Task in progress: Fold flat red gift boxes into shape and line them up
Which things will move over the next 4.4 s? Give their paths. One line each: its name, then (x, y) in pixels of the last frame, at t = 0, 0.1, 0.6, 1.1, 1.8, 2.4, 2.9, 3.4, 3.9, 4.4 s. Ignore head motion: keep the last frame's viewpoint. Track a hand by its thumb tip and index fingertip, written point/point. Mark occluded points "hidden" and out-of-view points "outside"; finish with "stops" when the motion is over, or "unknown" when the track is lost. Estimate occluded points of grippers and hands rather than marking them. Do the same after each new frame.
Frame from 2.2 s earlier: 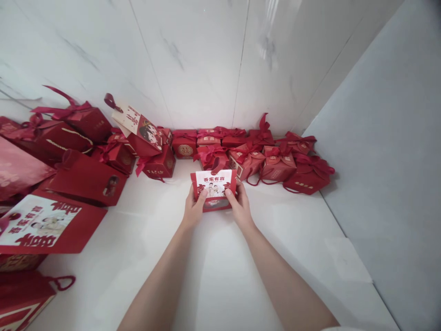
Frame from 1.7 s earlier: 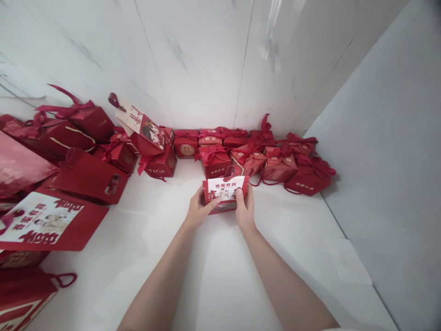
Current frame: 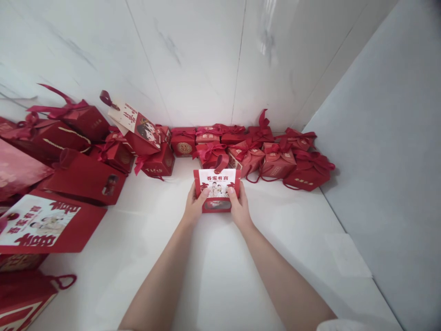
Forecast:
red window gift box with white illustrated card: (217, 189) (217, 189) (217, 184) (218, 182) (218, 180) (251, 185) (223, 190) (220, 195) (222, 196) (225, 200)
left hand: (209, 188)/(207, 178) (208, 187)/(208, 179) (206, 187)/(200, 174) (203, 184)/(204, 175) (203, 183)/(206, 177) (207, 185)/(218, 181) (197, 182)/(216, 180) (216, 198)/(212, 186) (217, 199)/(214, 188) (219, 200)/(215, 188)
right hand: (230, 187)/(229, 181) (229, 187)/(228, 181) (228, 187)/(231, 175) (228, 185)/(230, 175) (228, 186)/(229, 176) (248, 181)/(230, 179) (243, 185)/(229, 180) (237, 193)/(239, 178) (243, 183)/(233, 169) (257, 190)/(249, 186)

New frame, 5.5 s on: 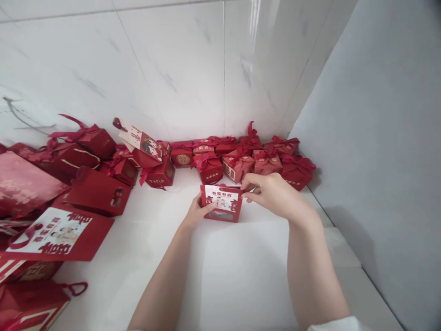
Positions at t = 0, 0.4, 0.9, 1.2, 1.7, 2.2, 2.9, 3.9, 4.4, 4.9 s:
red window gift box with white illustrated card: (222, 202) (222, 203) (222, 202) (222, 201) (213, 194) (214, 195) (206, 196) (214, 194) (216, 192) (223, 195)
left hand: (216, 203)/(214, 194) (217, 204)/(215, 194) (217, 203)/(214, 193) (218, 203)/(214, 193) (210, 196)/(204, 187) (212, 197)/(206, 188) (213, 198)/(206, 185) (212, 196)/(205, 186) (198, 190)/(207, 185) (215, 204)/(212, 192)
right hand: (249, 193)/(245, 193) (247, 190)/(245, 195) (246, 193)/(248, 196) (244, 189)/(236, 183) (233, 189)/(223, 174) (235, 186)/(225, 176) (213, 195)/(201, 178) (222, 186)/(220, 166) (230, 174)/(228, 164) (231, 192)/(232, 182)

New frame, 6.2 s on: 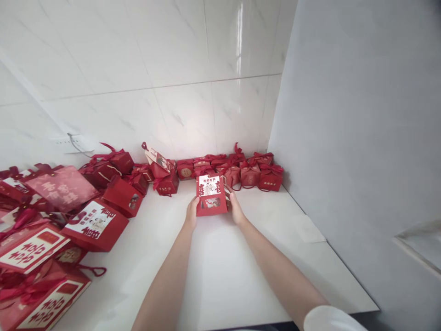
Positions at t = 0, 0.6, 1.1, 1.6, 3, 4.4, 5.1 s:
red window gift box with white illustrated card: (212, 195) (215, 187) (211, 190) (211, 183) (206, 191) (187, 190) (208, 194)
left hand: (199, 196)/(204, 195) (204, 201)/(202, 189) (206, 206)/(203, 188) (202, 194)/(209, 192) (197, 193)/(202, 192) (188, 194)/(197, 194) (204, 205)/(209, 199)

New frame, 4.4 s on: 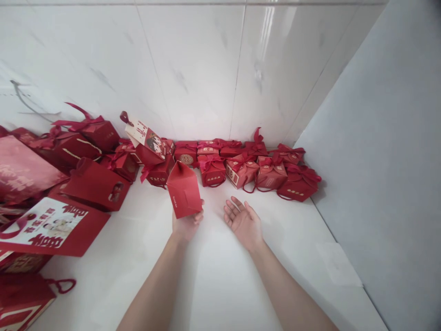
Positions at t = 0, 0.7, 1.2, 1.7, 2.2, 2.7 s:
red window gift box with white illustrated card: (184, 191) (214, 202) (216, 204) (212, 199) (214, 200) (218, 206)
left hand: (185, 197)/(198, 197) (207, 218)/(214, 206) (211, 221)/(218, 207) unknown
right hand: (244, 201)/(234, 198) (239, 211)/(219, 202) (241, 204)/(219, 201) (256, 205)/(247, 189) (232, 211)/(228, 205) (233, 209)/(237, 200)

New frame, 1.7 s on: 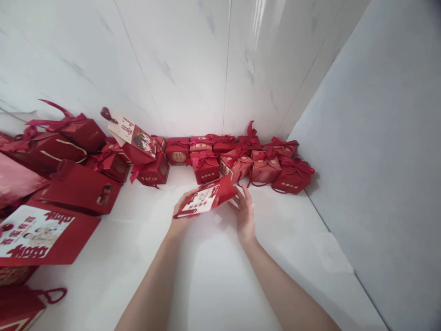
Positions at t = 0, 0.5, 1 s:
right hand: (250, 201)/(241, 186) (226, 209)/(222, 203) (227, 206)/(232, 197)

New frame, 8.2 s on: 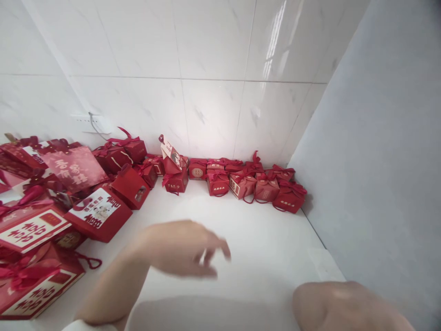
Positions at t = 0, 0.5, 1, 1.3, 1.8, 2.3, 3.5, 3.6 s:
plain red gift box with window: (130, 187) (165, 203) (191, 215) (223, 219) (232, 230) stops
dark red ribbon box with gold lettering: (289, 198) (289, 198) (289, 198) (289, 198) (283, 193) (247, 186) (240, 184) (240, 184)
pinkish red ribbon box with cord handle: (267, 188) (267, 188) (267, 188) (267, 188) (264, 189) (226, 185) (221, 183) (221, 183)
pinkish red ribbon box with cream label: (243, 185) (243, 185) (243, 185) (243, 185) (243, 185) (209, 182) (201, 181) (201, 181)
small red ribbon box with gold lettering: (218, 184) (218, 184) (218, 184) (218, 184) (218, 184) (189, 180) (183, 180) (183, 180)
red ribbon box with gold lettering: (176, 183) (176, 183) (176, 183) (176, 183) (176, 183) (172, 180) (165, 180) (165, 180)
small red ribbon box with cream label: (283, 174) (283, 174) (283, 174) (283, 174) (283, 174) (283, 174) (265, 185) (264, 185)

